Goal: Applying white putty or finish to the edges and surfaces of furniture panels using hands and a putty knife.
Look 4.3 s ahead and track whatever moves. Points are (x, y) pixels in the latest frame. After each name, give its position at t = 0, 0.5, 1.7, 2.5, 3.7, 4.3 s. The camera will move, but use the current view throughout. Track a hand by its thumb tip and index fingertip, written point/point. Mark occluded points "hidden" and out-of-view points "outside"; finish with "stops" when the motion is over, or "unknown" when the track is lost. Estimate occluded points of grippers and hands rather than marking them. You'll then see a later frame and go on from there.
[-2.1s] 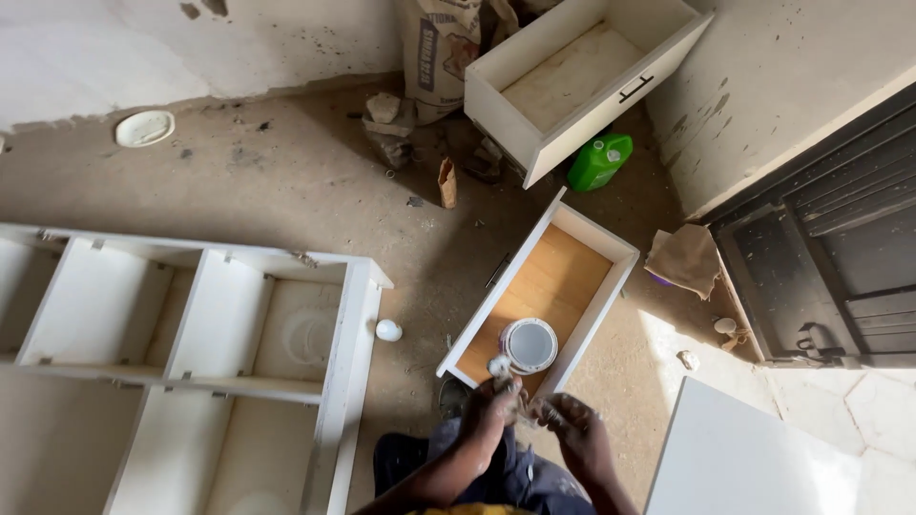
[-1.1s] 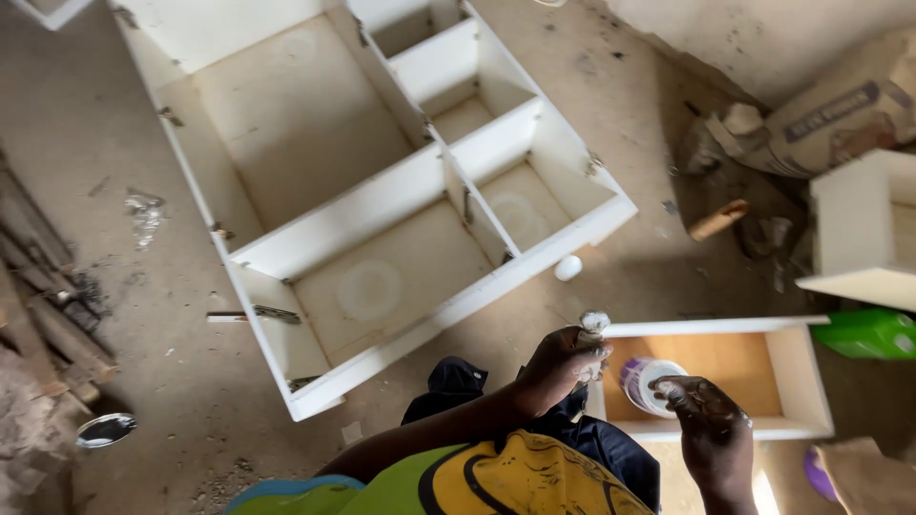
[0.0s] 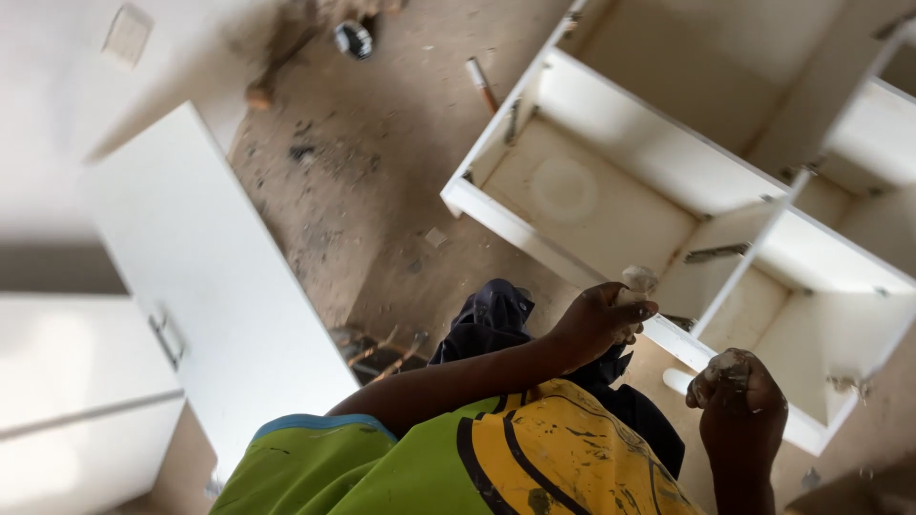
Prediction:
putty-covered rag dauber with round white tip: (635, 290) (585, 305) (721, 306) (754, 459) outside outside
left hand: (652, 307)/(649, 312) (607, 318)/(597, 323) (744, 327)/(710, 331) (769, 468)/(737, 465) outside outside
right hand: (732, 375)/(712, 387) (698, 365)/(674, 424) (788, 421)/(774, 408) (781, 514)/(752, 500) outside outside

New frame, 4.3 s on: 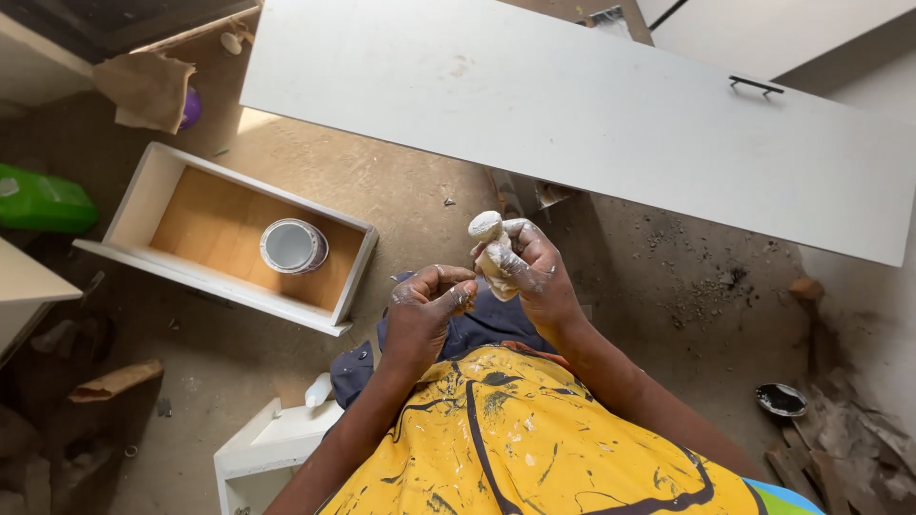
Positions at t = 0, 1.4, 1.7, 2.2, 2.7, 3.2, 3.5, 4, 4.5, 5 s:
putty-covered rag dauber with round white tip: (492, 249) (580, 311) (558, 315) (581, 302) (545, 301) (546, 304) (525, 302) (506, 340) (509, 329) (537, 322)
worn gray sandpaper sheet: hidden hidden hidden hidden hidden hidden hidden hidden (532, 347) (571, 336)
small yellowish putty-stained scrap: hidden hidden (596, 281) (621, 289) hidden hidden hidden hidden hidden hidden
left hand: (475, 282)/(472, 274) (593, 317)/(574, 302) (574, 323)/(555, 307) (593, 314)/(577, 299) (568, 317)/(554, 296) (555, 322)/(548, 320) (526, 321)/(527, 316) (513, 351)/(508, 348) (517, 340)/(508, 328) (549, 337)/(551, 334)
right hand: (490, 239)/(487, 235) (588, 307)/(585, 303) (584, 276)/(593, 284) (606, 275)/(613, 283) (653, 282)/(646, 274) (621, 365)/(616, 355) (590, 354)/(580, 344) (559, 359)/(544, 346) (548, 353)/(544, 347) (607, 329)/(597, 331)

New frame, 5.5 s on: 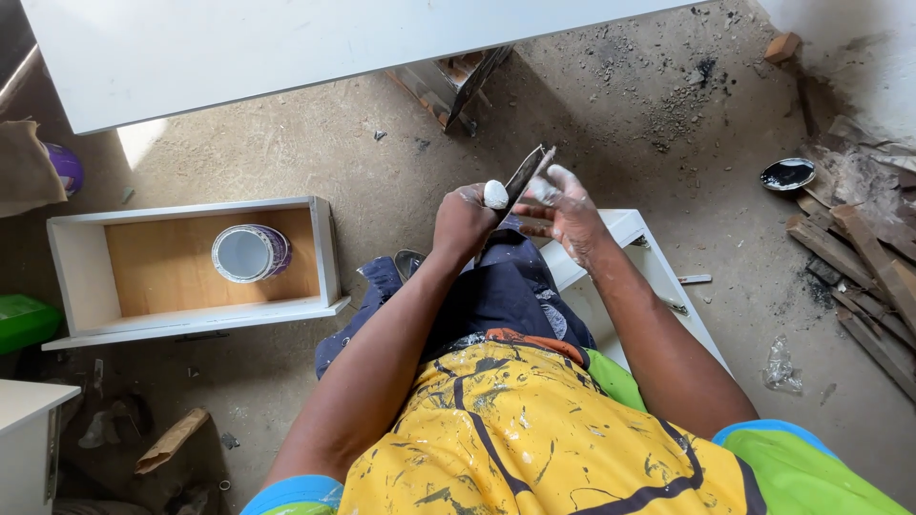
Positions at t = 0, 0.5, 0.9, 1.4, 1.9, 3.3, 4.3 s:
putty-covered rag dauber with round white tip: (494, 197) (467, 192) (464, 205) (426, 225) (377, 247) (302, 283) (162, 331)
worn gray sandpaper sheet: (521, 183) (514, 188) (512, 197) (484, 205) (426, 206) (294, 245) (232, 298)
left hand: (503, 205)/(502, 202) (487, 196)/(483, 203) (483, 206)/(479, 215) (445, 224)/(441, 224) (390, 229)/(387, 227) (292, 266)/(307, 271) (180, 317)/(185, 321)
right hand: (537, 181)/(545, 172) (529, 189)/(532, 193) (532, 190)/(535, 193) (493, 200)/(496, 192) (422, 193)/(433, 191) (276, 251)/(275, 234) (222, 297)/(223, 276)

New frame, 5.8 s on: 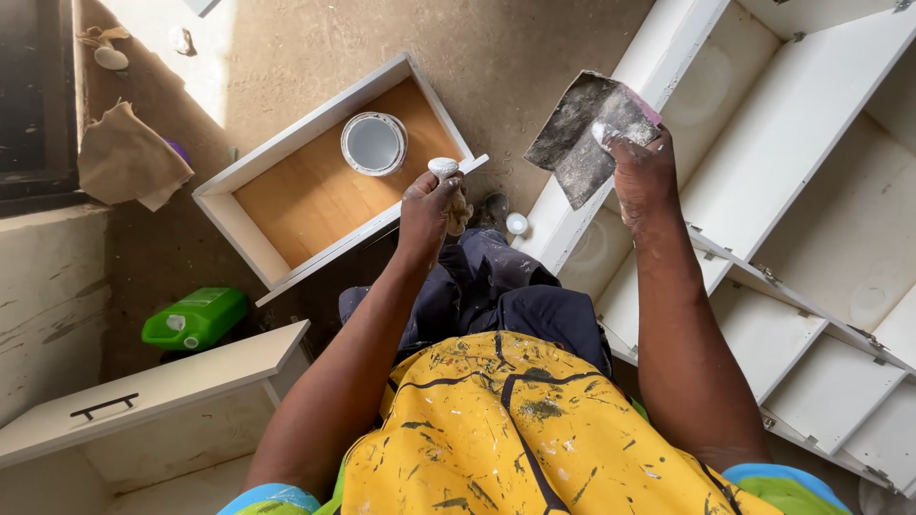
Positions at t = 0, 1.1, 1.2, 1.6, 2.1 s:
putty-covered rag dauber with round white tip: (449, 187) (533, 227) (524, 218) (469, 201) (496, 233)
worn gray sandpaper sheet: (590, 137) (638, 284) (628, 273) (601, 220) (597, 281)
left hand: (459, 181)/(463, 175) (544, 225)/(544, 228) (535, 217)/(538, 217) (481, 204)/(487, 201) (512, 239)/(514, 243)
right hand: (594, 133)/(629, 121) (653, 265)/(674, 264) (640, 266)/(661, 262) (613, 222)/(641, 219) (613, 276)/(638, 282)

